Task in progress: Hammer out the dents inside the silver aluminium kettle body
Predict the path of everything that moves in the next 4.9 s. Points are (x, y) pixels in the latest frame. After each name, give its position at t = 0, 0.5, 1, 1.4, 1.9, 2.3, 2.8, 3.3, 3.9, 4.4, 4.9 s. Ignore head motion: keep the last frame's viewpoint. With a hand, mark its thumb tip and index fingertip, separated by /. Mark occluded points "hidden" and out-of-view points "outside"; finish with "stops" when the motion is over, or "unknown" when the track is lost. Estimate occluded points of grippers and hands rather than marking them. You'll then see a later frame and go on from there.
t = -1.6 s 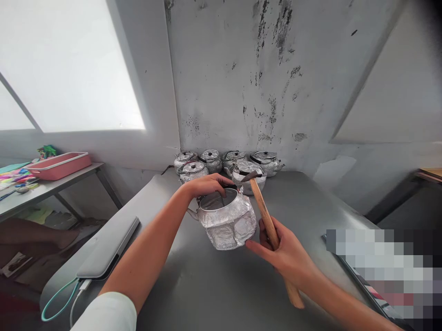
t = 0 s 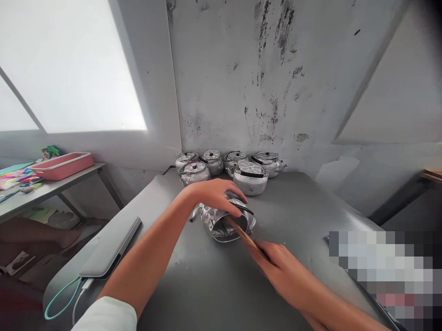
left hand: (241, 215)/(247, 204) (248, 219)/(253, 206) (254, 217)/(255, 210) (252, 216)/(254, 210) (252, 216)/(254, 211) (251, 217)/(254, 211) (251, 217)/(255, 212) stops
right hand: (249, 244)/(265, 265) (248, 242)/(250, 262) (245, 240)/(247, 261) (245, 238)/(246, 261) (246, 237)/(249, 258) (247, 236)/(252, 258) (248, 235)/(253, 258) (246, 231)/(252, 256) (242, 237)/(242, 257) stops

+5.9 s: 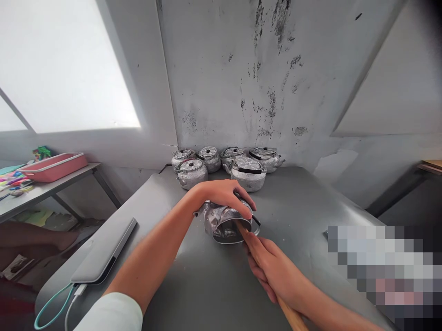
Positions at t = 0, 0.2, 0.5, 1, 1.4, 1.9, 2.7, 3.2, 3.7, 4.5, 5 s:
right hand: (244, 230)/(245, 256) (243, 232)/(246, 258) (242, 230)/(247, 259) (243, 234)/(243, 258) (241, 236)/(243, 263) (242, 236)/(243, 261) (245, 233)/(245, 256) (244, 234)/(247, 259) (245, 234)/(250, 259) (256, 259)/(241, 238) (252, 252)/(239, 227)

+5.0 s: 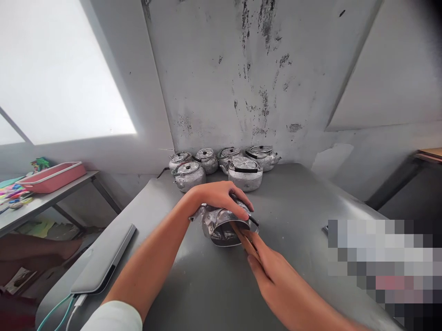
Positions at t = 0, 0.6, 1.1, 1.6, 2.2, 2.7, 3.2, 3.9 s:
right hand: (249, 253)/(236, 228) (250, 251)/(239, 226) (248, 254)/(233, 238) (237, 265)/(246, 280) (241, 263)/(260, 274) (240, 261)/(258, 271) (240, 260)/(260, 268) (242, 262)/(260, 267)

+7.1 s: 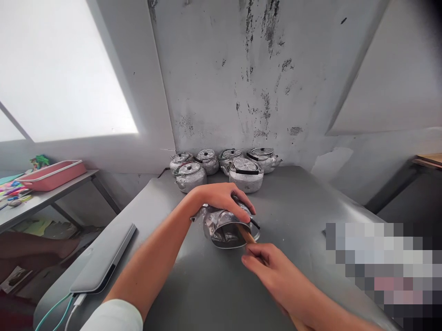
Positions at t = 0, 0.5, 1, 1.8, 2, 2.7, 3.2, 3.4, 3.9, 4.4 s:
dented silver aluminium kettle without lid: (226, 225) (226, 225) (226, 225) (225, 223) (225, 225) (235, 223) (236, 222) (237, 221) (234, 223) (238, 224)
wooden-handled hammer: (253, 246) (254, 247) (253, 247) (251, 246) (248, 254) (251, 259) (242, 264) (243, 266) (250, 260) (252, 261)
left hand: (249, 223)/(254, 215) (250, 222)/(255, 215) (250, 223)/(255, 215) (245, 221)/(234, 192) (244, 226)/(243, 196) (268, 216)/(255, 208) (264, 209)/(255, 204) (265, 206)/(253, 205) (261, 207)/(249, 206) (263, 212)/(252, 208)
right hand: (242, 262)/(261, 270) (241, 260)/(262, 269) (244, 261)/(263, 271) (243, 261)/(259, 274) (251, 266)/(245, 266) (242, 259)/(239, 256) (231, 284)/(229, 261) (228, 276)/(229, 278) (239, 259)/(234, 273) (239, 258)/(240, 277)

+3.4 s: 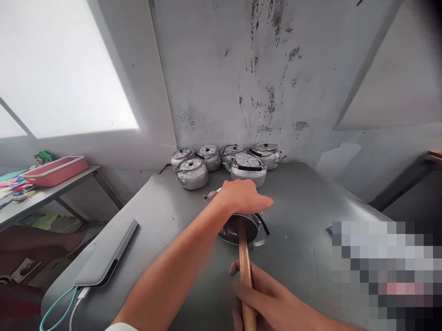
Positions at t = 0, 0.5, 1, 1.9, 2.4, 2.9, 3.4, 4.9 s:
wooden-handled hammer: (245, 264) (252, 257) (255, 259) (252, 257) (253, 256) (250, 249) stops
left hand: (268, 204)/(256, 202) (264, 204)/(251, 203) (266, 210)/(255, 205) (262, 209)/(253, 204) (260, 208)/(252, 202) (257, 205)/(243, 200) (259, 217)/(247, 204) (259, 217)/(247, 204)
right hand: (230, 274)/(231, 276) (241, 256)/(236, 270) (241, 256)/(242, 274) (246, 256)/(243, 271) (245, 257)/(243, 273) (243, 246)/(243, 264) (242, 248)/(242, 269) (241, 250)/(243, 272)

